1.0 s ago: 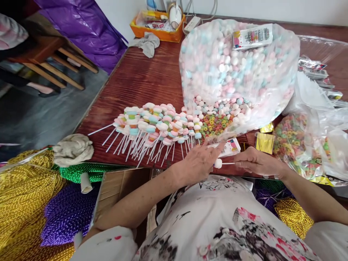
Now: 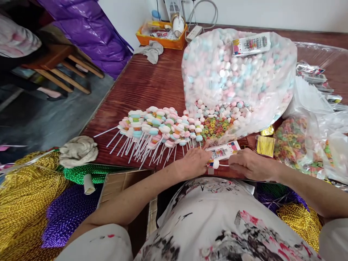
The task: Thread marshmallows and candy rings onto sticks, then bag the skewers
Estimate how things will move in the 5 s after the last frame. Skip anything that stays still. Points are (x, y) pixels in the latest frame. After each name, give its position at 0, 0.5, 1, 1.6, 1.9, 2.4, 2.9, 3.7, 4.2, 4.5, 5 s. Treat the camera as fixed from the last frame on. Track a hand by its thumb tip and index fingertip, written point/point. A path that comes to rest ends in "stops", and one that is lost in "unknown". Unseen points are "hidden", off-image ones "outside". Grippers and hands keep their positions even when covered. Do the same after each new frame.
marshmallow skewer on a white stick: (216, 165) (215, 159) (213, 165) (211, 164) (206, 170) (207, 170) (207, 160) (212, 153) (207, 158) (205, 159) (207, 150)
small clear printed candy bag: (210, 164) (209, 159) (205, 166) (206, 163) (204, 170) (203, 173) (205, 162) (210, 158) (206, 163) (205, 163) (206, 159)
left hand: (209, 169)/(209, 165) (204, 161)/(205, 156) (211, 185)/(204, 174) (200, 163)/(203, 160) (215, 188)/(207, 176) (210, 194)/(205, 182) (206, 165)/(203, 162) (209, 151)/(211, 151) (207, 149)/(210, 151) (207, 148)/(209, 152) (202, 141)/(205, 142)
right hand: (231, 165)/(235, 171) (229, 161)/(234, 169) (232, 160)/(228, 162) (225, 163)/(233, 170) (219, 168)/(221, 169) (223, 164)/(226, 166) (223, 158)/(225, 163) (215, 154)/(209, 152) (213, 158)/(201, 149) (213, 160)/(202, 148) (207, 153)/(208, 151)

